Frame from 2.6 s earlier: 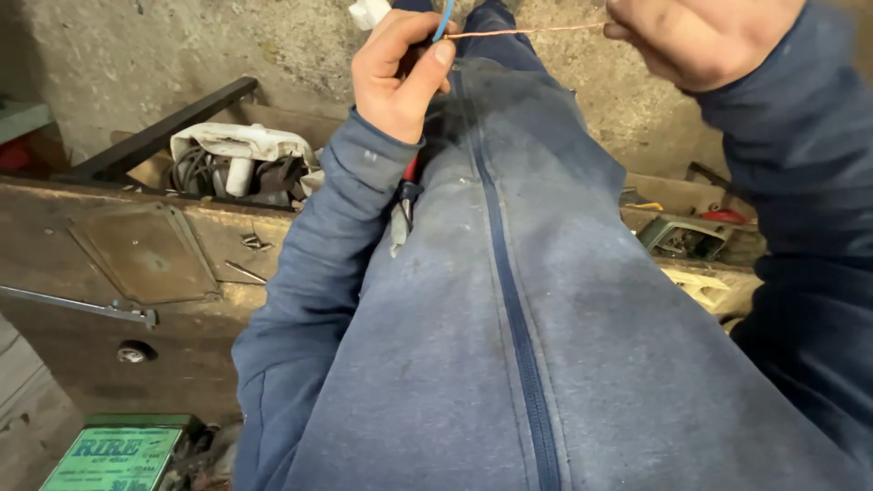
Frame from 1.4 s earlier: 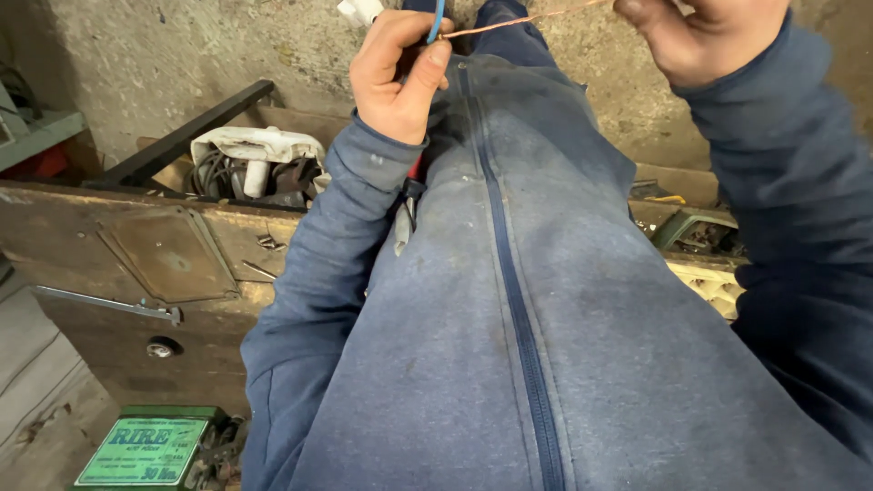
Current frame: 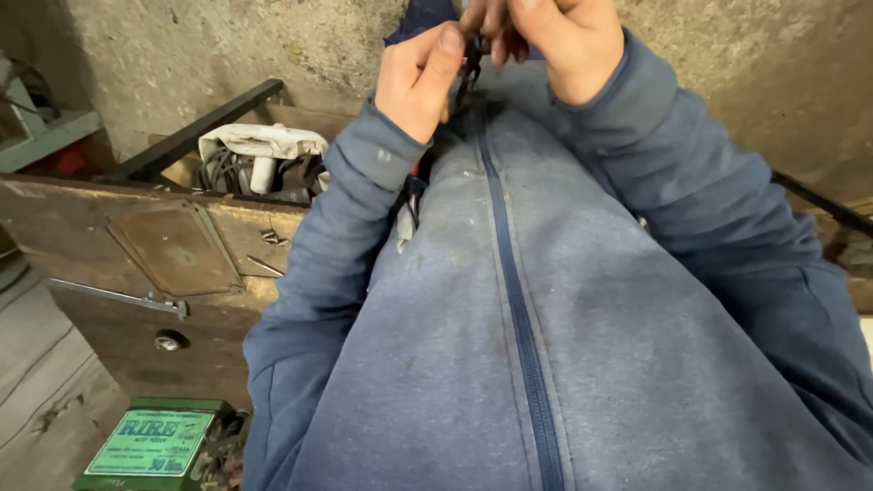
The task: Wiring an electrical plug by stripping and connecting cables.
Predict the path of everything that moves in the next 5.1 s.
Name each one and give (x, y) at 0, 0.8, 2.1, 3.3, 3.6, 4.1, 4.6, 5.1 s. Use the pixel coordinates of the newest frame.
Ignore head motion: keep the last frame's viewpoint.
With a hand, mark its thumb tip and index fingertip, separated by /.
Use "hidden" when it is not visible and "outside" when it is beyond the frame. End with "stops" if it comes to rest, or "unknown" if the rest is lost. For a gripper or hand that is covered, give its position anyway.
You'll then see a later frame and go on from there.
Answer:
white plug with attached wires: (467, 65) (452, 64) (511, 17) (403, 99) (421, 101) (450, 113) (566, 142) (549, 104)
left hand: (450, 48)/(464, 46) (437, 105)/(483, 155) (408, 50)/(462, 100) (519, 127)/(517, 103) (536, 187)/(509, 157) (559, 200)/(526, 173) (562, 161)/(535, 156) (541, 133)/(524, 119)
right hand: outside/(489, 31) (617, 122)/(601, 170) (690, 55)/(646, 108) (642, 103)/(597, 131) (676, 135)/(659, 192) (664, 189)/(665, 221) (667, 179)/(659, 213) (831, 18)/(742, 91)

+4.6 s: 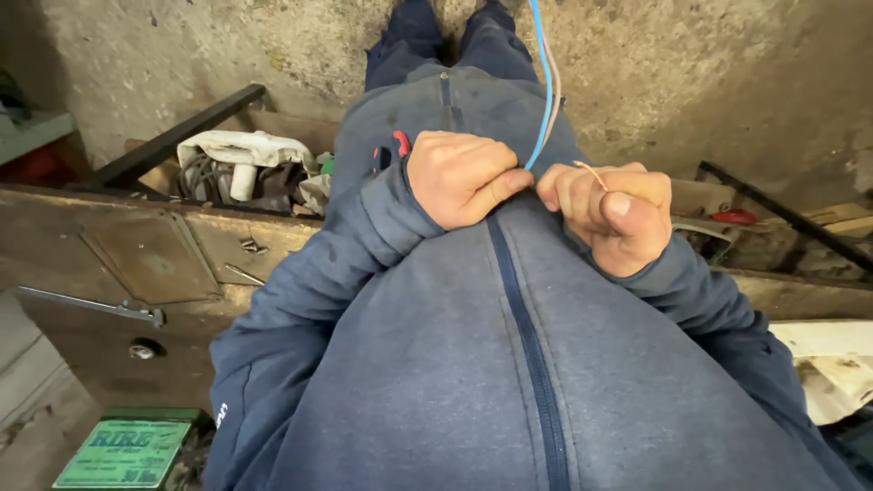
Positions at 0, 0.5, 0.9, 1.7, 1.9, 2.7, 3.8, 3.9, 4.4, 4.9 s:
white plug with attached wires: (529, 164) (515, 128) (455, 142) (443, 144) (438, 152) (463, 142) (463, 83) (466, 90) (481, 102) (502, 108)
piece of black electrical tape: hidden (525, 124) (487, 82) (477, 61) (471, 57) (511, 62) (476, 72) (482, 90) (507, 98) (530, 106)
left hand: (526, 181)/(502, 175) (507, 154)/(492, 140) (473, 115)/(483, 87) (452, 94)/(460, 60) (451, 89)/(453, 74) (463, 115)/(482, 105) (459, 91)/(460, 75) (466, 94)/(468, 79) (478, 115)/(475, 102) (488, 122)/(488, 112)
right hand: (616, 202)/(614, 231) (756, 62)/(685, 121) (626, 50)/outside (498, 104)/(500, 63) (461, 122)/(486, 68) (498, 83)/(498, 73) (498, 122)/(471, 92) (508, 92)/(477, 72) (501, 91)/(513, 87) (519, 78)/(515, 85)

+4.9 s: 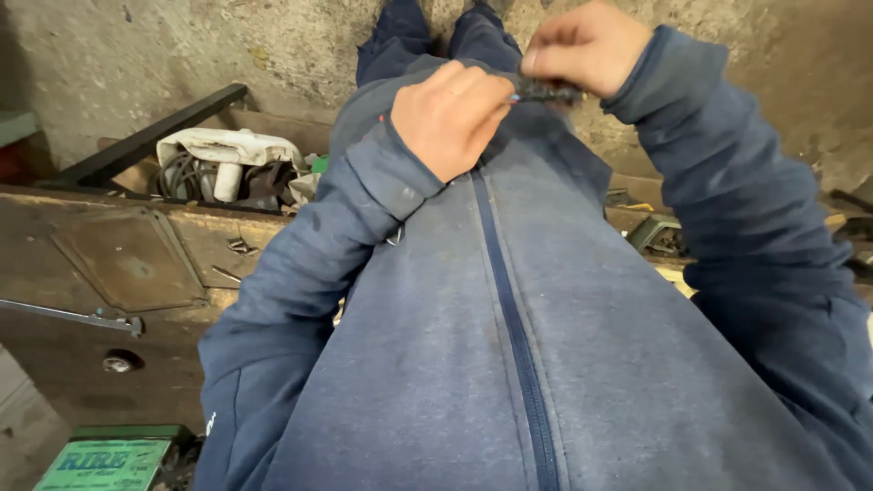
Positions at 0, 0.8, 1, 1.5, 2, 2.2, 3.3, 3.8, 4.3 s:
white plug with attached wires: (516, 94) (489, 64) (500, 71) (498, 71) (508, 83) (526, 94) (466, 110) (493, 68) (512, 79)
piece of black electrical tape: (546, 91) (516, 60) (511, 85) (531, 90) (544, 116) (557, 57) (499, 29) (511, 60) (534, 81)
left hand: (506, 107)/(507, 95) (482, 66)/(479, 60) (486, 69)/(479, 61) (493, 74)/(490, 66) (499, 93)/(495, 85) (507, 111)/(506, 105) (474, 63)/(479, 34) (498, 86)/(500, 46) (506, 90)/(496, 83)
right hand: (530, 64)/(526, 73) (504, 87)/(514, 87) (511, 115)/(522, 116) (531, 101)/(533, 56) (540, 58)/(542, 60) (572, 21)/(568, 26) (553, 126)/(550, 78) (517, 77)/(530, 74) (555, 96)/(585, 105)

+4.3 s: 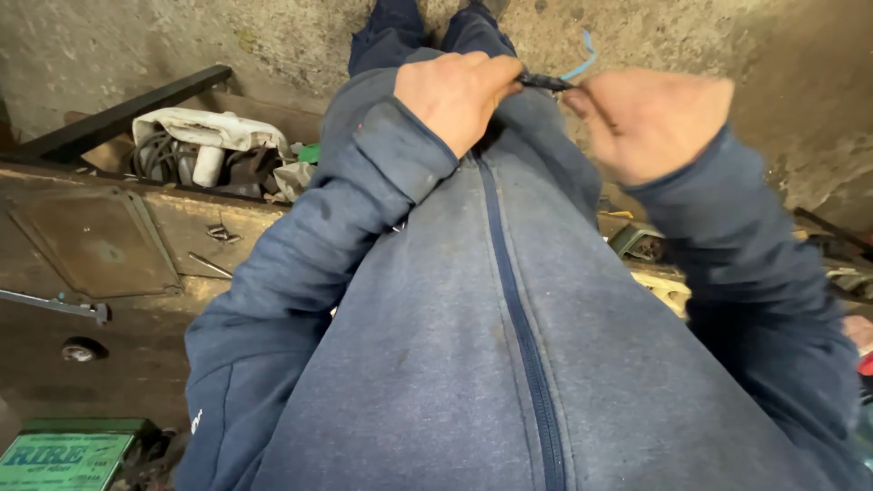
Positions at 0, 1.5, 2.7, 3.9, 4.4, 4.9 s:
white plug with attached wires: (527, 79) (473, 121) (527, 116) (463, 122) (446, 42) (452, 108)
piece of black electrical tape: (548, 83) (516, 36) (535, 117) (518, 62) (517, 156) (581, 65)
left hand: (518, 90)/(509, 82) (500, 57)/(506, 50) (524, 131)/(522, 109) (495, 69)/(503, 57) (477, 36)/(473, 29) (467, 39)/(485, 43)
right hand: (569, 99)/(597, 110) (526, 72)/(532, 42) (529, 113)/(525, 116) (523, 74)/(537, 64) (507, 151)/(512, 157) (576, 82)/(568, 67)

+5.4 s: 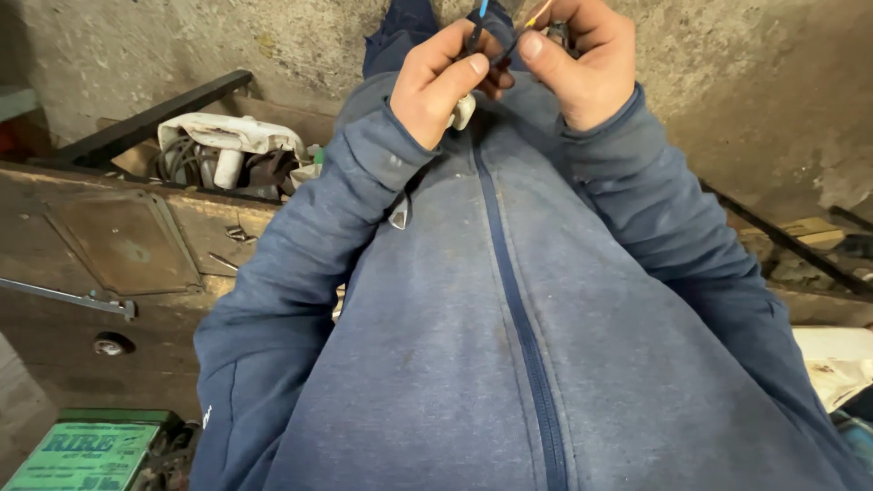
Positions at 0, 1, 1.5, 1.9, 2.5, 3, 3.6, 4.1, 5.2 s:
white plug with attached wires: (462, 112) (475, 120) (466, 123) (465, 111) (462, 121) (471, 124) (464, 127) (468, 131) (486, 113)
piece of black electrical tape: (559, 37) (588, 41) (595, 39) (598, 33) (605, 31) (613, 32) (586, 51) (597, 47) (620, 35)
left hand: (480, 58)/(496, 55) (504, 85)/(508, 56) (501, 78)/(498, 64) (488, 57)/(485, 69) (482, 62)/(487, 59) (504, 76)/(500, 64) (491, 74)/(498, 72) (504, 84)/(500, 69) (360, 133)/(355, 115)
right hand: (527, 41)/(532, 36) (568, 44)/(566, 34) (557, 45)/(562, 29) (562, 28)/(548, 31) (571, 32)/(556, 36) (574, 22)/(569, 34) (547, 43)/(544, 49) (571, 35)/(550, 44) (591, 24)/(579, 41)

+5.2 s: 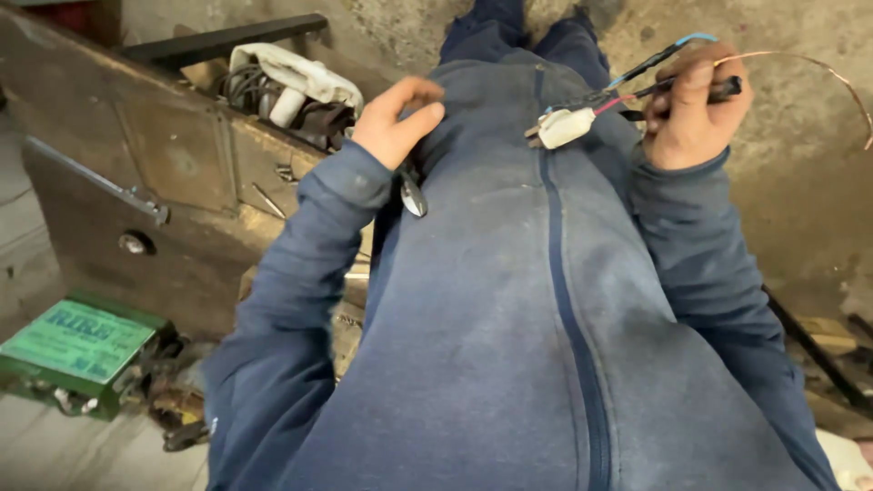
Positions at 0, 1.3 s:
red and black handled pliers: (411, 192) (149, 144)
piece of black electrical tape: (726, 89) (703, 46)
left hand: (436, 111)/(435, 91) (190, 169)/(139, 145)
right hand: (702, 70)/(681, 83) (682, 30)/(660, 56)

